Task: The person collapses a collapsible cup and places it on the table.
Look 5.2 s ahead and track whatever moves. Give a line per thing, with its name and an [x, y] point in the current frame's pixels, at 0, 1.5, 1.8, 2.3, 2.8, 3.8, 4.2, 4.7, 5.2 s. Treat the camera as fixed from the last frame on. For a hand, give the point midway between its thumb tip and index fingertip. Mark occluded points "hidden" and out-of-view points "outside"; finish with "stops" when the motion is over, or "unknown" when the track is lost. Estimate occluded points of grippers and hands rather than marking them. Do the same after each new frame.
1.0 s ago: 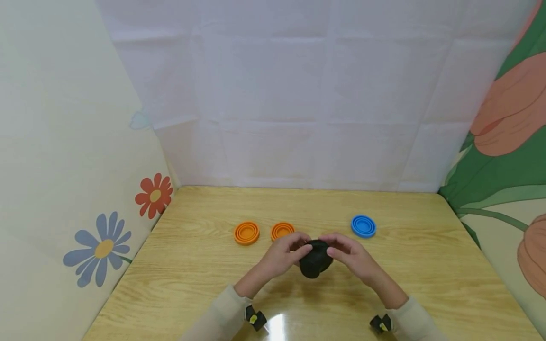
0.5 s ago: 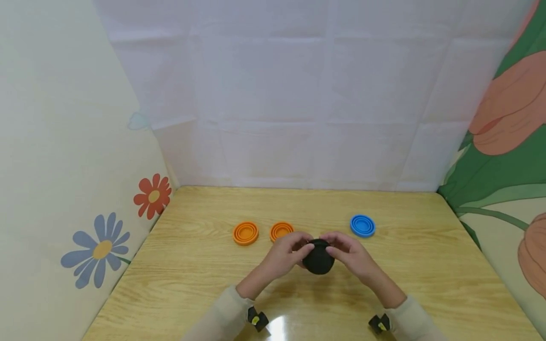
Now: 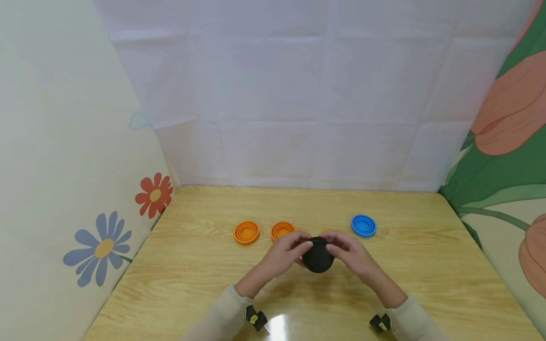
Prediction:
black collapsible cup: [317, 255] [317, 260] [317, 262] [318, 258] [317, 255] [315, 248] [315, 249] [317, 254] [313, 241]
left hand: [296, 241] [296, 250] [296, 253] [296, 247] [294, 245] [291, 239] [290, 240] [293, 247] [288, 234]
right hand: [305, 239] [303, 247] [302, 251] [303, 247] [303, 242] [305, 240] [305, 245] [303, 246] [306, 238]

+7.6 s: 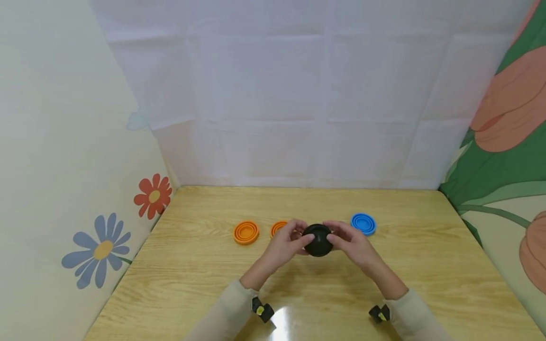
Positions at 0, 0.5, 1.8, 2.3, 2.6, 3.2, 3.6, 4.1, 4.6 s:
black collapsible cup: [318, 241] [320, 242] [320, 241] [320, 241] [322, 238] [322, 231] [323, 228] [326, 229] [327, 227]
right hand: [307, 228] [307, 230] [309, 227] [310, 227] [311, 225] [316, 220] stops

